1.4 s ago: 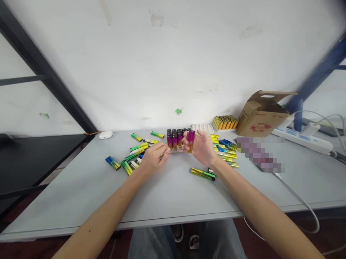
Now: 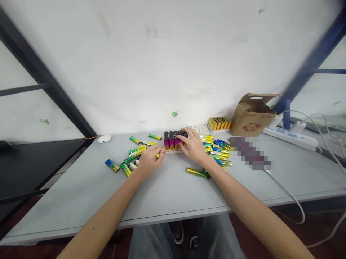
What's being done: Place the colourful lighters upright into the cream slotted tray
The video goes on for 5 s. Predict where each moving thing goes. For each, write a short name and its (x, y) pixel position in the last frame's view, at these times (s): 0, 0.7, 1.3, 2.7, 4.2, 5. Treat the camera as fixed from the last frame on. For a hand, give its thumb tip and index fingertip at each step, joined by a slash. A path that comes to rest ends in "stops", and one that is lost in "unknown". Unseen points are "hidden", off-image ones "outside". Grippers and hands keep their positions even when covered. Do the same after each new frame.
purple and gold lighter: hidden (213, 167) (213, 167) (213, 167) (194, 136) (172, 149)
left hand: (163, 151)/(165, 155) (162, 150)/(164, 155) (160, 150)/(160, 142) (160, 154)/(157, 148) (158, 149)/(158, 147) (170, 156)/(170, 150)
right hand: (182, 143)/(177, 137) (214, 132)/(222, 128) (188, 141)/(187, 131) (202, 146)/(199, 145) (195, 126)/(187, 127) (177, 147)/(175, 142)

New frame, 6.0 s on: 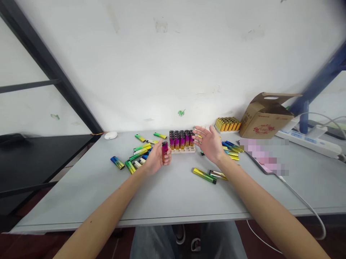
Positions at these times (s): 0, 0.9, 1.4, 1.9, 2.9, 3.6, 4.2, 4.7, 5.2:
purple and gold lighter: (165, 151) (165, 151) (164, 151) (165, 151) (174, 149) (181, 147) (191, 142) stops
left hand: (164, 140)/(167, 154) (164, 144)/(165, 152) (164, 143)/(165, 152) (165, 143)/(167, 152) (178, 153)/(181, 153) (181, 155)/(182, 157) (180, 157)/(181, 159) (180, 163)/(183, 162) (167, 149)/(170, 145)
right hand: (209, 124)/(197, 128) (210, 124)/(197, 128) (209, 124)/(196, 129) (208, 125)/(195, 129) (183, 147)/(179, 141) (182, 145)/(181, 140) (192, 142)/(189, 138) (192, 141)/(190, 138) (194, 140)/(196, 128)

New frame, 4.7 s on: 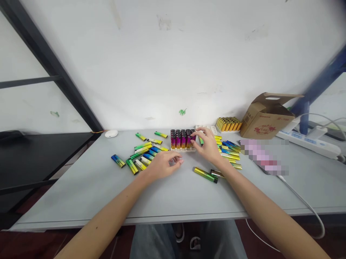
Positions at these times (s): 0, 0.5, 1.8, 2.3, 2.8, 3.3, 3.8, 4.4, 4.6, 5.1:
left hand: (182, 162)/(184, 161) (169, 148)/(171, 144) (169, 152)/(169, 151) (171, 154)/(171, 153) (172, 154)/(172, 154) (174, 156)/(172, 156) (175, 157)/(172, 155) (171, 153)/(173, 152) stops
right hand: (193, 141)/(191, 137) (195, 139)/(197, 127) (191, 147)/(192, 134) (194, 143)/(192, 137) (194, 140)/(192, 137) (194, 142)/(193, 137) (193, 142)/(191, 130) (194, 141)/(191, 132) (194, 143)/(194, 133) (192, 152)/(193, 145)

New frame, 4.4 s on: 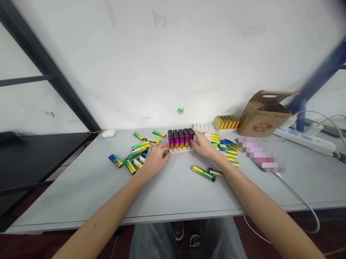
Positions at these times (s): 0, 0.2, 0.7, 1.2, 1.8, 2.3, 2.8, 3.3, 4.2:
left hand: (169, 152)/(171, 151) (168, 152)/(170, 151) (170, 154)/(171, 152) (171, 154)/(170, 150) (170, 156)/(170, 151) (165, 152)/(164, 145) (168, 151)/(170, 151) (169, 154)/(173, 153) (169, 154)/(173, 153)
right hand: (192, 140)/(189, 131) (192, 141)/(192, 132) (190, 150)/(192, 144) (189, 149)/(191, 145) (206, 138)/(204, 134) (203, 141)/(197, 138) (195, 148)/(193, 146) (194, 148)/(192, 150) (202, 138)/(199, 136)

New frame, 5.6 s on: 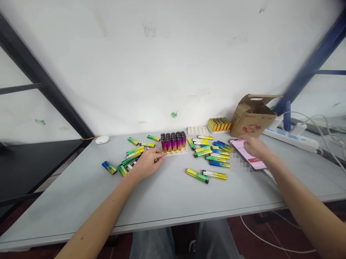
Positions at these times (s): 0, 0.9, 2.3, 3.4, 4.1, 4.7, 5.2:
left hand: (164, 157)/(167, 157) (164, 157)/(167, 157) (163, 157)/(167, 157) (164, 157)/(167, 157) (164, 157)/(167, 157) (164, 158)/(167, 157) (158, 151)/(159, 153)
right hand: (246, 143)/(239, 138) (244, 144)/(240, 141) (255, 152)/(252, 143) (262, 161)/(253, 152) (249, 145)/(244, 143) (220, 138)/(216, 135) (196, 143)/(191, 142)

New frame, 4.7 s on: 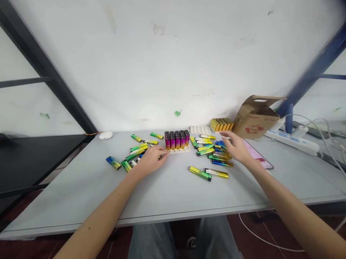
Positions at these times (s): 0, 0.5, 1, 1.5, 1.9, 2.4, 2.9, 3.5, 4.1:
left hand: (167, 155)/(170, 155) (162, 149)/(162, 151) (163, 154)/(162, 151) (163, 155)/(161, 143) (165, 155)/(161, 145) (164, 155)/(161, 148) (165, 156)/(160, 145) (165, 156)/(162, 146) (164, 155)/(163, 149)
right hand: (223, 138)/(219, 134) (199, 142)/(194, 141) (197, 144)/(193, 147) (201, 141)/(199, 141) (201, 142)/(199, 141) (200, 144)/(198, 142) (197, 141)/(195, 142) (201, 131)/(199, 132) (200, 142)/(198, 140)

